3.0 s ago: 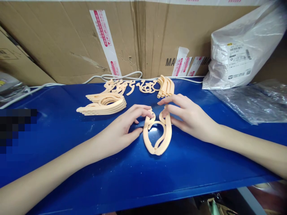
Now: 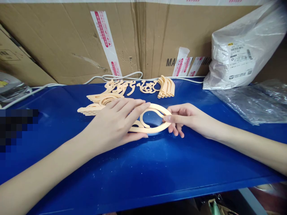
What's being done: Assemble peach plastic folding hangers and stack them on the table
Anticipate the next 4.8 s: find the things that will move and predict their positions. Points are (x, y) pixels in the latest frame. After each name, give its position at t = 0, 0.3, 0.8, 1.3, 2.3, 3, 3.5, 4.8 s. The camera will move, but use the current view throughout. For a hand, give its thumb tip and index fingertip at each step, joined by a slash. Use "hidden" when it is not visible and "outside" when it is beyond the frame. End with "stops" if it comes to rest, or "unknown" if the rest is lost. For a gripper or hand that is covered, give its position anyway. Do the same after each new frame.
assembled peach folding hanger: (143, 119) (138, 115) (101, 90) (107, 95) (109, 95) (108, 96) stops
left hand: (148, 133)/(151, 107) (142, 127)/(146, 102) (103, 100)/(101, 83) (105, 102)/(105, 86) (106, 104)/(107, 87) (103, 111)/(104, 87) (100, 110)/(101, 87) (99, 112)/(102, 88)
right hand: (161, 120)/(168, 125) (164, 110)/(163, 120) (164, 118)/(158, 107) stops

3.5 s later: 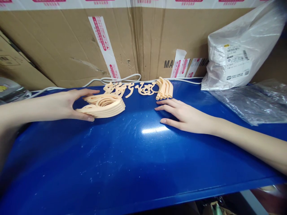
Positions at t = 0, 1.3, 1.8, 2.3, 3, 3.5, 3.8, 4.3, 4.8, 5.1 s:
left hand: (97, 115)/(98, 91) (96, 116)/(99, 92) (95, 116)/(99, 92) (94, 115)/(98, 91) (95, 114)/(98, 90) (96, 114)/(98, 90) (94, 113)/(97, 89) (94, 113)/(96, 89) (116, 104)/(115, 78) (147, 138)/(157, 119)

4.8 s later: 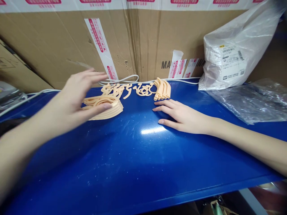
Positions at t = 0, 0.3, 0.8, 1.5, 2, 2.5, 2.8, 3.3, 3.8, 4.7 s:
pair of long peach hanger arms: hidden hidden (167, 87) (167, 87) (165, 86) (167, 86) (175, 76) (158, 129) (156, 130) (155, 133)
left hand: (111, 106)/(110, 80) (143, 140)/(153, 120) (140, 139)/(147, 121) (141, 136)/(148, 119) (137, 132)/(144, 117) (136, 132)/(144, 117) (137, 133)/(143, 118) (142, 135)/(143, 115) (138, 134)/(140, 131) (140, 142)/(135, 136)
right hand: (159, 123)/(153, 111) (158, 123)/(152, 111) (171, 91)/(167, 86) (171, 85)/(169, 83) (160, 84)/(164, 81) (161, 81)/(164, 80) (171, 73)/(170, 68) (161, 131)/(150, 123) (158, 133)/(152, 129) (158, 137)/(153, 132)

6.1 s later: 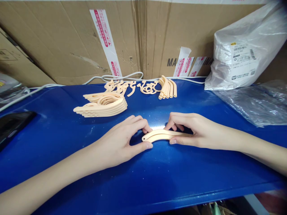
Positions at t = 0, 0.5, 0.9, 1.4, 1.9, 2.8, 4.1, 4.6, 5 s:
peach plastic hook: hidden hidden hidden hidden (150, 87) (148, 86) (147, 112) (145, 118) (144, 119)
left hand: (153, 143)/(150, 137) (151, 140)/(150, 134) (152, 138)/(151, 132) (146, 124)/(149, 125) (136, 123)/(145, 114) (136, 121)/(144, 113) (140, 122)/(146, 107) (139, 124)/(145, 118) (140, 125)/(145, 120)
right hand: (170, 143)/(170, 135) (169, 142)/(167, 133) (170, 140)/(167, 131) (155, 80)/(156, 78) (146, 86)/(148, 84) (145, 86)/(146, 84) (155, 115)/(156, 116) (155, 120)/(153, 122) (155, 119)/(153, 122)

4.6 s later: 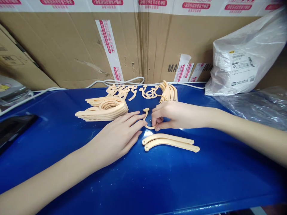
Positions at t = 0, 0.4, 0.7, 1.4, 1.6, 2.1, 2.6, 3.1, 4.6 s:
short curved peach hanger connector: hidden hidden hidden hidden hidden (120, 88) (124, 81) (166, 94) (173, 114)
left hand: (141, 131)/(147, 126) (143, 133)/(147, 127) (133, 89)/(129, 84) (132, 91)/(120, 91) (132, 91)/(121, 92) (128, 88)/(122, 90) (132, 85)/(129, 83) (179, 98)/(166, 104) (129, 97)/(121, 97)
right hand: (157, 128)/(155, 130) (158, 127)/(155, 130) (175, 119)/(173, 121) (180, 120)/(175, 118) (179, 119)/(174, 118) (178, 120)/(173, 117) (179, 120)/(173, 118) (184, 106)/(179, 101) (187, 111)/(188, 115)

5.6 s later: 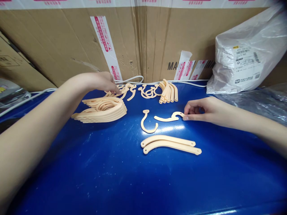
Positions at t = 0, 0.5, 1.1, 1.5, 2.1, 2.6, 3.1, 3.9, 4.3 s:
peach plastic hook: (143, 125) (143, 125) (143, 125) (143, 125) (143, 125) (143, 125) (143, 125) (149, 131) (146, 126)
short curved peach hanger connector: (121, 91) (130, 72) (170, 109) (172, 115) (174, 119) (173, 118) (173, 117) (172, 120) (172, 120)
left hand: (122, 93)/(113, 93) (124, 76)/(110, 77) (152, 106)/(144, 107) (161, 121)/(152, 125) (152, 120)/(153, 123) (149, 116)/(153, 122) (145, 114)/(148, 119) (142, 134)/(144, 135) (142, 133)/(143, 133)
right hand: (182, 119)/(187, 118) (182, 119)/(187, 117) (183, 115)/(185, 109) (183, 114)/(183, 109) (188, 118)/(188, 118) (189, 116)/(186, 118) (190, 117)/(187, 117) (186, 121)/(181, 121) (184, 124)/(179, 121)

